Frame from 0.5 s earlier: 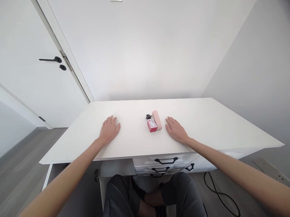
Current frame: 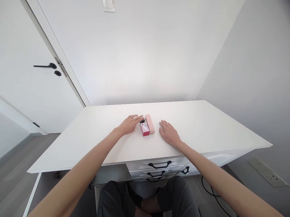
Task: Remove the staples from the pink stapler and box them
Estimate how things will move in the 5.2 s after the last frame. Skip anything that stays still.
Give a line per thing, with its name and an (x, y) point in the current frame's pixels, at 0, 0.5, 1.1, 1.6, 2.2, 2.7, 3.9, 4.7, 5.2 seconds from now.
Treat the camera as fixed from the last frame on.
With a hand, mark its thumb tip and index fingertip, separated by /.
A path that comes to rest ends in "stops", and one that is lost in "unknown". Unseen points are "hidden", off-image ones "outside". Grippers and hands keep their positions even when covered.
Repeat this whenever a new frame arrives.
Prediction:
pink stapler: (150, 124) (150, 124) (150, 124) (150, 124) (150, 124) (150, 124) (150, 124) (142, 134) (140, 137)
black keys: (143, 120) (119, 119) (102, 122) stops
red and white staple box: (145, 128) (145, 128) (145, 128) (130, 125) (97, 130) (99, 131) (92, 140) stops
red and white staple box: (145, 130) (145, 130) (145, 130) (131, 128) (97, 133) (101, 131) (98, 133) stops
red and white staple box: (145, 133) (145, 133) (145, 133) (131, 130) (97, 135) (102, 128) stops
left hand: (133, 125)/(145, 119) (114, 124)/(121, 117) (144, 137)/(139, 118) (135, 132)/(127, 116) (102, 136)/(92, 125) (101, 137)/(90, 125) (136, 142)/(135, 134) (135, 139)/(134, 133) (135, 140)/(136, 140)
right hand: (160, 129)/(159, 123) (161, 128)/(159, 123) (161, 129)/(160, 124) (162, 129)/(160, 124) (162, 130)/(160, 125) (162, 130)/(160, 125) (158, 128)/(156, 124) (142, 137)/(141, 134) (140, 140)/(140, 137)

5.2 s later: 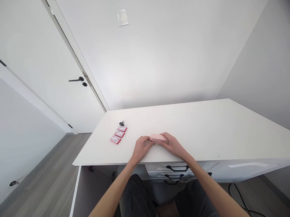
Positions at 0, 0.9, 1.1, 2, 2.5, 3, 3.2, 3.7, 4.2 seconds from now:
pink stapler: (158, 139) (160, 139) (161, 139) (161, 140) (159, 142) (157, 138) (153, 132) (134, 126) (133, 125)
strip of metal staples: hidden hidden hidden (157, 144) (148, 137) (141, 135) (139, 135) (136, 135) (135, 136)
left hand: (154, 141)/(154, 141) (158, 146)/(158, 144) (158, 147)/(159, 145) (159, 147)/(159, 148) (146, 136)/(145, 136) (140, 134)/(138, 135) (137, 134)/(137, 135) (134, 135)/(133, 136) (132, 135)/(132, 136)
right hand: (158, 142)/(158, 139) (160, 140)/(158, 138) (161, 140)/(158, 139) (161, 142)/(157, 139) (160, 143)/(157, 140) (158, 141)/(155, 136) (156, 137)/(155, 126) (137, 134)/(135, 123) (141, 127)/(137, 126)

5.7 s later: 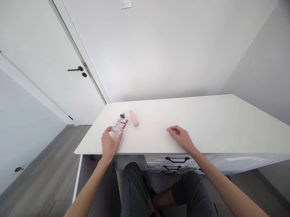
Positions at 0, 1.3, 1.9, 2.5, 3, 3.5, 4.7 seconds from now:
red and white staple box: (117, 130) (157, 126) (160, 130) (161, 131) (162, 134) (167, 138) (166, 137)
left hand: (122, 132)/(113, 126) (157, 129)/(153, 123) (160, 133)/(157, 123) (161, 135)/(158, 124) (160, 132)/(157, 124) (157, 131)/(158, 126) (159, 133)/(160, 127)
right hand: (168, 129)/(168, 131) (170, 125)/(169, 128) (170, 125)/(169, 128) (168, 128)/(168, 131) (171, 125)/(170, 128) (166, 130)/(165, 132) (163, 135)/(164, 131)

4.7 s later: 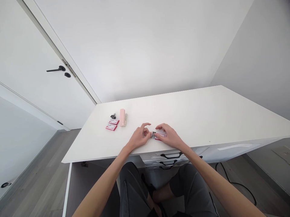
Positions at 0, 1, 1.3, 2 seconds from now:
red and white staple box: (159, 136) (160, 135) (161, 136) (143, 135)
left hand: (151, 133)/(152, 126) (157, 135)/(158, 128) (157, 135)/(157, 126) (142, 139)/(140, 133)
right hand: (156, 134)/(156, 130) (161, 131)/(154, 130) (161, 129)/(155, 128) (167, 123)/(164, 124)

